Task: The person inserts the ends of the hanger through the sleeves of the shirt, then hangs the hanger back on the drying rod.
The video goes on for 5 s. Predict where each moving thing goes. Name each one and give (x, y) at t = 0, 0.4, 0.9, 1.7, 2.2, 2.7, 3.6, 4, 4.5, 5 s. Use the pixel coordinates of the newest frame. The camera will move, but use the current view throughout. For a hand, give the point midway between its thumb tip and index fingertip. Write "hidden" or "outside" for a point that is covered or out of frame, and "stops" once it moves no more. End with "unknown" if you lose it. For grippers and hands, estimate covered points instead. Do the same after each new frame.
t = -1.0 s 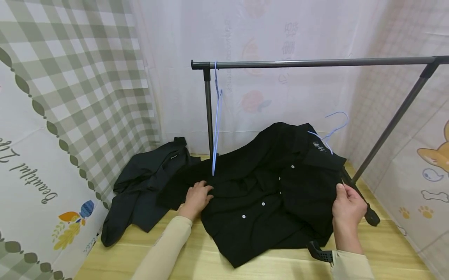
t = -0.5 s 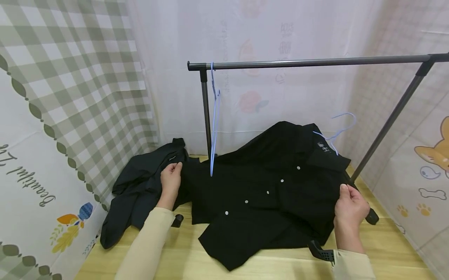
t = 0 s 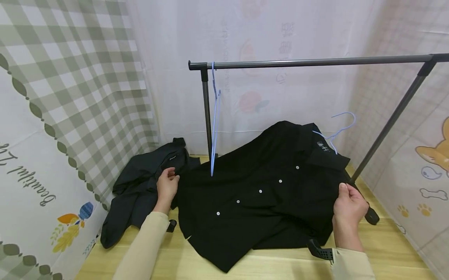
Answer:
left hand: (179, 173) (212, 214) (209, 230) (224, 214) (239, 248) (227, 220) (182, 192) (193, 190) (202, 216) (203, 185)

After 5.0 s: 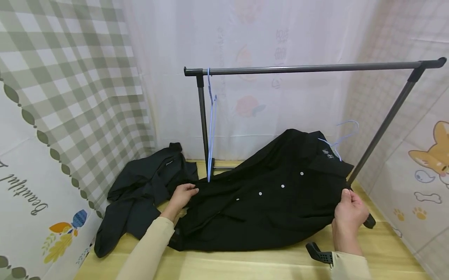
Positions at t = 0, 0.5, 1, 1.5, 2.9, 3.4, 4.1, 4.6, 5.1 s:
black button-up shirt: (274, 193) (276, 192) (282, 191) (283, 191) hidden hidden (353, 178) (352, 178) (349, 176)
light blue wire hanger: (333, 147) (335, 144) (342, 141) (339, 137) hidden hidden (402, 100) (403, 101) (398, 99)
left hand: (200, 190) (191, 195) (196, 186) (209, 154) (213, 150) stops
right hand: (350, 190) (354, 188) (359, 186) (361, 180) unknown

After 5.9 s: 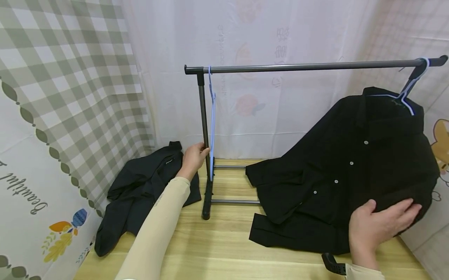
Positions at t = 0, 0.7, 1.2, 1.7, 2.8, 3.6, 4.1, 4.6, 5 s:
black button-up shirt: (349, 173) (337, 173) stops
dark gray collared shirt: (141, 190) (141, 190) (141, 190) (141, 190) (141, 190) (156, 182) (154, 187) (150, 182) (151, 179)
left hand: (213, 150) (214, 150) (213, 149) (213, 150) (161, 176) (163, 183) (159, 196) (161, 186) (167, 192)
right hand: (401, 200) (304, 202) (282, 201) (253, 208) (201, 197) (194, 197) (191, 193) (191, 182) (189, 188)

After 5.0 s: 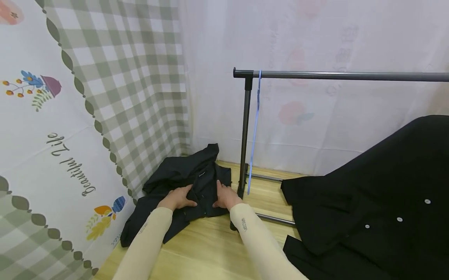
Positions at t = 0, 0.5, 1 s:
dark gray collared shirt: (192, 189) (193, 199) (213, 214)
left hand: (197, 194) (195, 195) (207, 193)
right hand: (219, 193) (220, 205) (235, 207)

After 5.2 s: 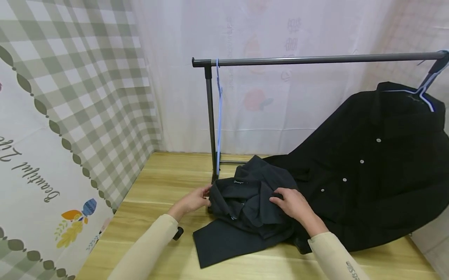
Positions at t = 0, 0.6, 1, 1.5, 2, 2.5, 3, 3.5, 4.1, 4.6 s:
dark gray collared shirt: (250, 210) (248, 207) (244, 202) (242, 202) (247, 210) stops
left hand: (219, 195) (213, 181) (208, 167) (218, 178) (226, 195) stops
right hand: (277, 198) (268, 203) (276, 184) (286, 181) (277, 200) (277, 203) (278, 190) (265, 168) (235, 137) (227, 132)

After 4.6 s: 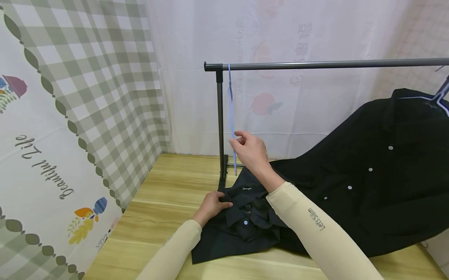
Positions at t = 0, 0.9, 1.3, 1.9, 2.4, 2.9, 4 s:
light blue wire hanger: (232, 119) (246, 105) (255, 141) (266, 171) (283, 187) (291, 193) (270, 191)
left hand: (233, 202) (234, 203) (233, 202) (233, 202) (233, 201) (232, 199) (242, 197)
right hand: (236, 135) (263, 130) (280, 165) (297, 188) (323, 201) (335, 197) (305, 189)

